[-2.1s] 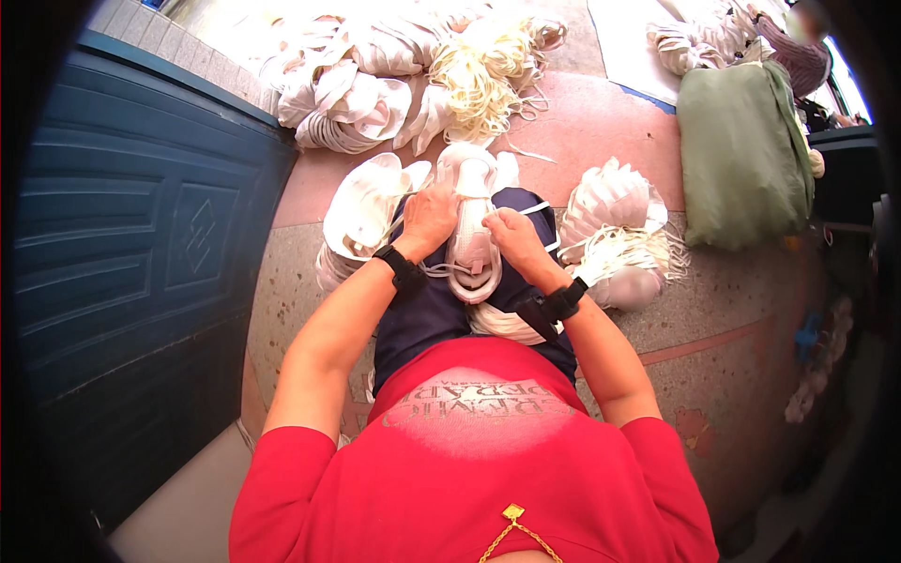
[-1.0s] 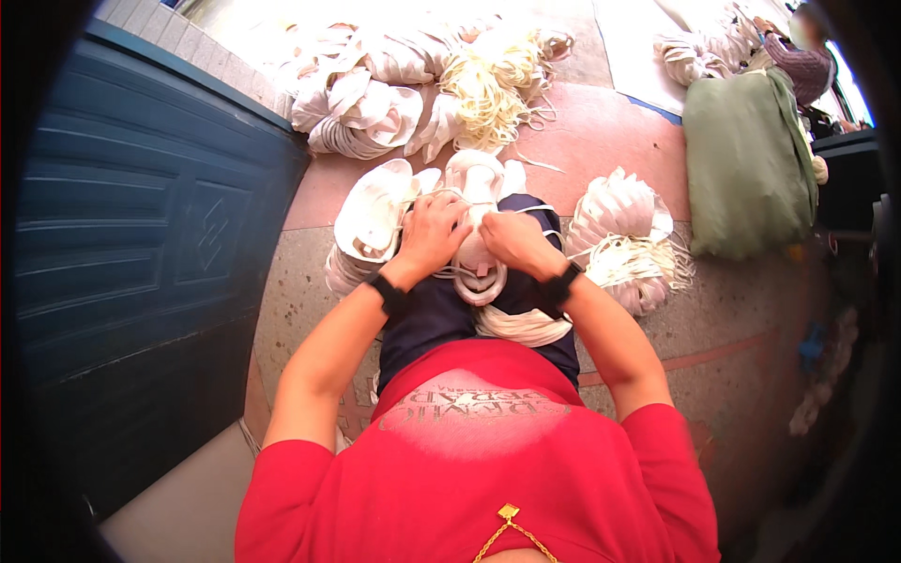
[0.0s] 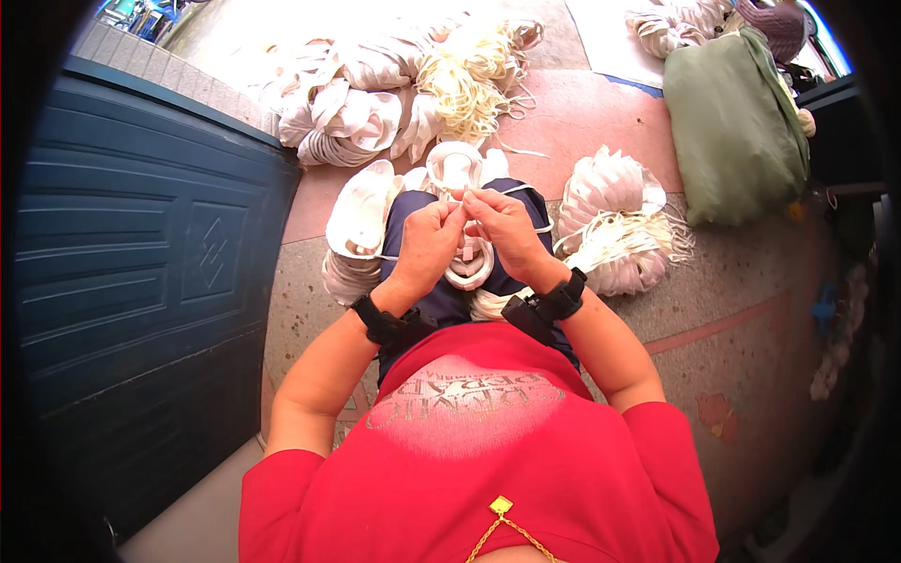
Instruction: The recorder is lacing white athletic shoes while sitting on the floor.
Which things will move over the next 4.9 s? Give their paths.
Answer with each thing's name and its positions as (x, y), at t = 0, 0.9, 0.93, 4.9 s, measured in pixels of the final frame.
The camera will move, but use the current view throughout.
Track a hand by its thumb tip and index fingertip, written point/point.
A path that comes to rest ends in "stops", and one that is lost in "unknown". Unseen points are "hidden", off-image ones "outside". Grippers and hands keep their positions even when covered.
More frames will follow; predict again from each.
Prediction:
white shoelace: (467, 197) (482, 158) (482, 159) (473, 182)
left hand: (466, 209)/(469, 221) (438, 186)/(434, 180) (437, 186)/(431, 179) (247, 113)/(236, 131)
right hand: (470, 196)/(454, 196) (529, 70)/(504, 73) (524, 70)/(498, 73) (837, 110)/(831, 102)

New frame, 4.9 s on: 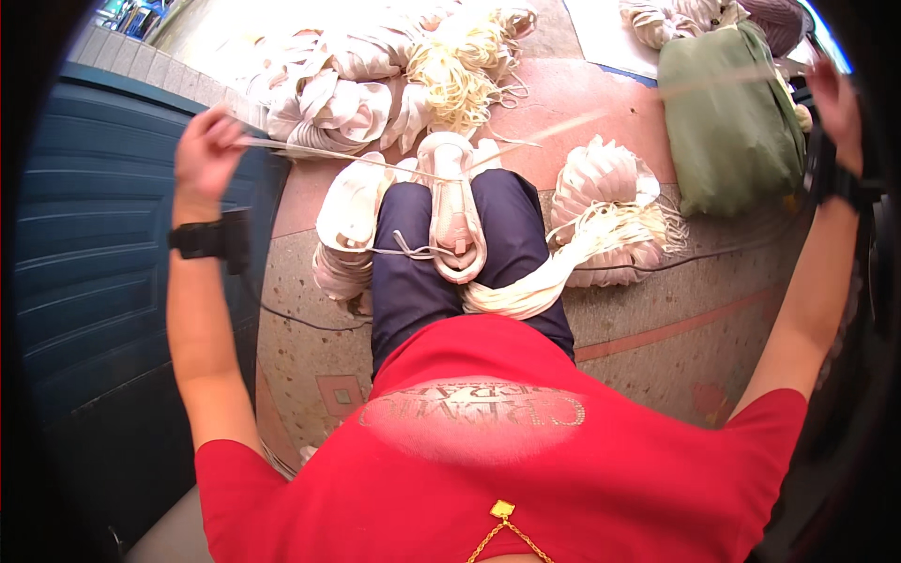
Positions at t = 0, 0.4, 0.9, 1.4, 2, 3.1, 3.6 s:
white athletic shoe upper: (453, 208) (453, 208) (453, 208) (438, 212) (435, 213) (440, 219) (444, 217)
white shoelace: (453, 177) (439, 188) (438, 189) (433, 193) (438, 189) (453, 190) (438, 184)
left hand: (217, 125)/(208, 144) (226, 187)/(227, 192) (422, 204)/(423, 205) (412, 208)/(413, 215) (424, 195)/(418, 201) (451, 182)/(447, 176) (460, 153)/(454, 145)
right hand: (816, 86)/(810, 77) (573, 170)/(568, 168) (468, 192)/(471, 197) (461, 196)/(461, 195) (460, 193)/(466, 189) (462, 202)/(460, 192) (464, 173)/(459, 172)

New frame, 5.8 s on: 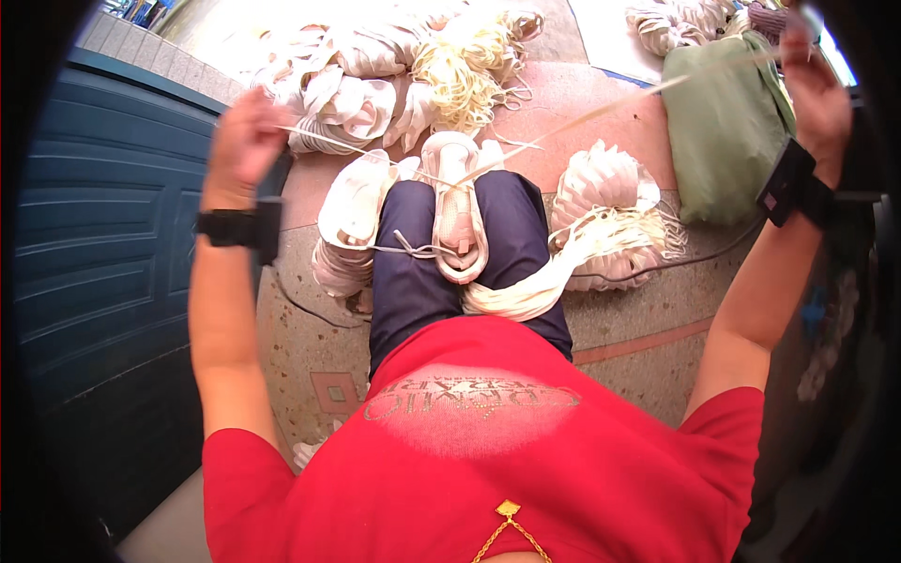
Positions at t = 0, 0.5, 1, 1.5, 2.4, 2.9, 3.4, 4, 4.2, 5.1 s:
white shoelace: (459, 183) (453, 190) (452, 191) (454, 189) (460, 191) (461, 188) (525, 181) (449, 191) (444, 189) (484, 194)
left hand: (270, 97)/(268, 107) (362, 158)/(362, 165) (426, 208)/(427, 214) (431, 200)/(427, 204) (444, 189)/(436, 188) (450, 175)/(443, 172) (476, 178)/(474, 173) (422, 186)/(425, 163) (417, 182)/(416, 160) (447, 198)/(451, 198)
right hand: (826, 78)/(815, 78) (496, 197)/(498, 200) (481, 196)/(485, 200) (477, 198)/(481, 198) (482, 202)/(486, 205) (477, 204)/(477, 202) (838, 131)/(843, 127) (450, 213)/(454, 213) (449, 210)/(452, 210) (821, 175)/(819, 173)

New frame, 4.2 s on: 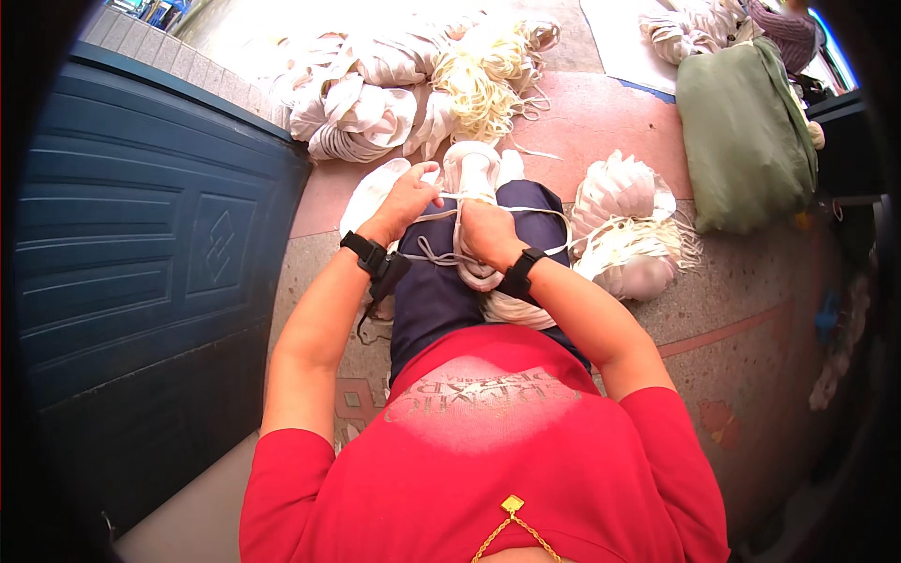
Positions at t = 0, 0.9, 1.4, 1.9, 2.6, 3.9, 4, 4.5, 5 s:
white shoelace: (466, 198) (508, 203) (487, 207) (476, 201) (476, 199) (483, 196) (483, 198) (473, 178) (466, 180)
left hand: (439, 191)/(439, 169) (469, 207)/(473, 208) (375, 110)/(386, 132) (387, 161)/(393, 168) (463, 218)/(455, 219) (486, 207)/(480, 194) (483, 209)/(478, 194) outside (351, 54)/(358, 47)
right hand: (470, 219)/(473, 219) (829, 182)/(828, 180) (654, 136)/(639, 128) (498, 222)/(506, 226) (504, 227)/(512, 228) (498, 218)/(499, 190) (495, 214)/(495, 190) (515, 205)/(512, 200) (490, 213)/(492, 211)

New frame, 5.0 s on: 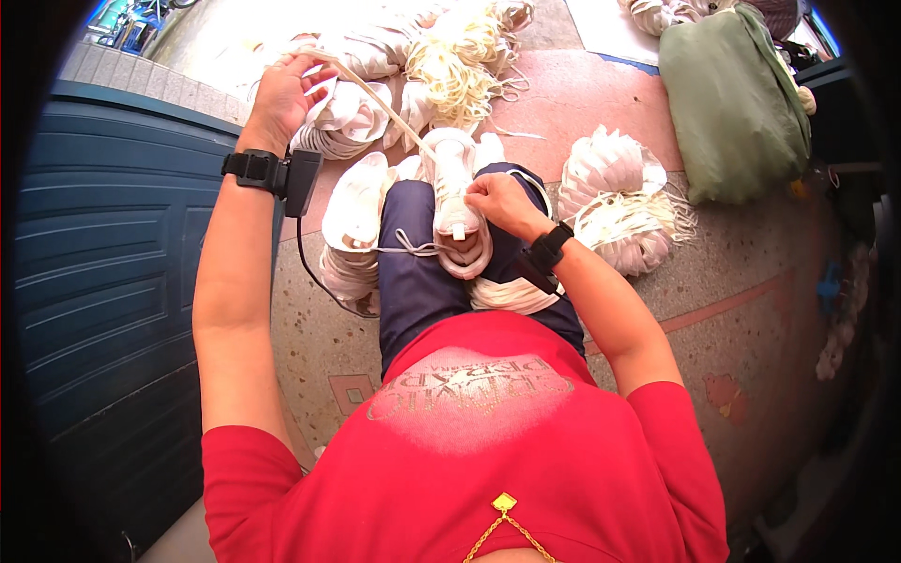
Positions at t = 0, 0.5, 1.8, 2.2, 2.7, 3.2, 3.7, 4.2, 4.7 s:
white shoelace: (441, 169) (454, 186) (448, 197) (456, 203) (456, 206) (456, 199) (459, 205) (449, 197) (451, 187)
left hand: (312, 55)/(320, 47) (452, 208)/(442, 169) (213, 219)/(212, 224) (289, 190)/(288, 192) (408, 224)/(405, 213) (362, 188)/(367, 191) (431, 215)/(433, 212) (378, 171)/(387, 171) (379, 211)/(367, 197)
right hand: (469, 200)/(471, 197) (468, 196)/(471, 201) (574, 108)/(569, 101) (596, 164)/(593, 154) (493, 224)/(498, 222) (488, 215)/(488, 214) (488, 215)/(489, 217) (479, 217)/(484, 217) (490, 194)/(490, 188)

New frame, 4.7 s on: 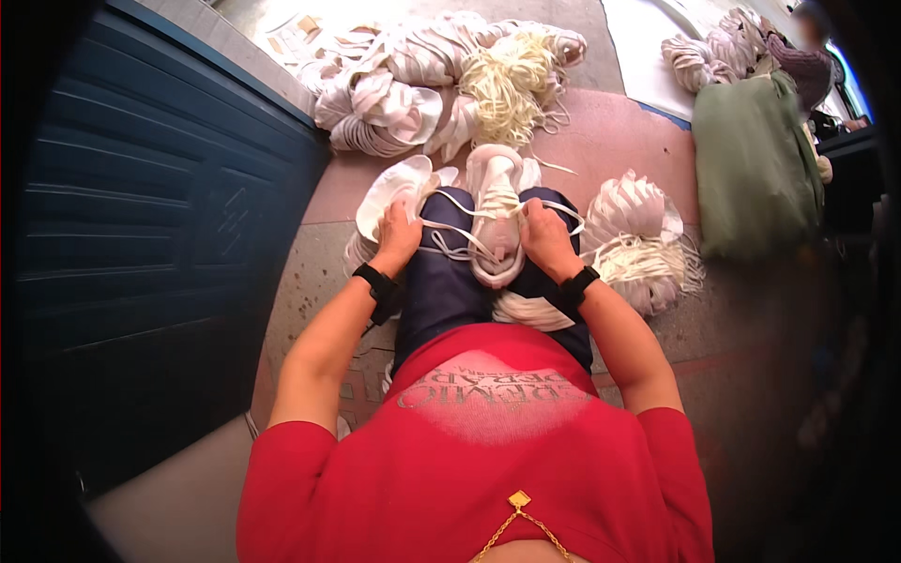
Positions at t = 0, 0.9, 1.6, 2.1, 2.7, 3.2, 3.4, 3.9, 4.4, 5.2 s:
white shoelace: (493, 208) (499, 213) (500, 216) (496, 220) (500, 218) (496, 214) (500, 213) (529, 193) (499, 215) (497, 216)
left hand: (419, 218)/(409, 202) (476, 217)/(479, 213) (418, 177)/(425, 179) (470, 228)/(468, 228) (477, 229)/(474, 232) (455, 189)/(451, 191) (463, 207)/(457, 206) (526, 230)/(531, 236) (402, 154)/(405, 164) (465, 229)/(464, 237)
right hand: (528, 222)/(529, 216) (520, 233)/(518, 230) (728, 160)/(707, 149) (522, 221)/(520, 230) (491, 239)/(494, 237) (551, 167)/(564, 184) (594, 133)/(604, 158) (634, 95)/(615, 115) (555, 214)/(548, 211) (531, 236)/(531, 242)

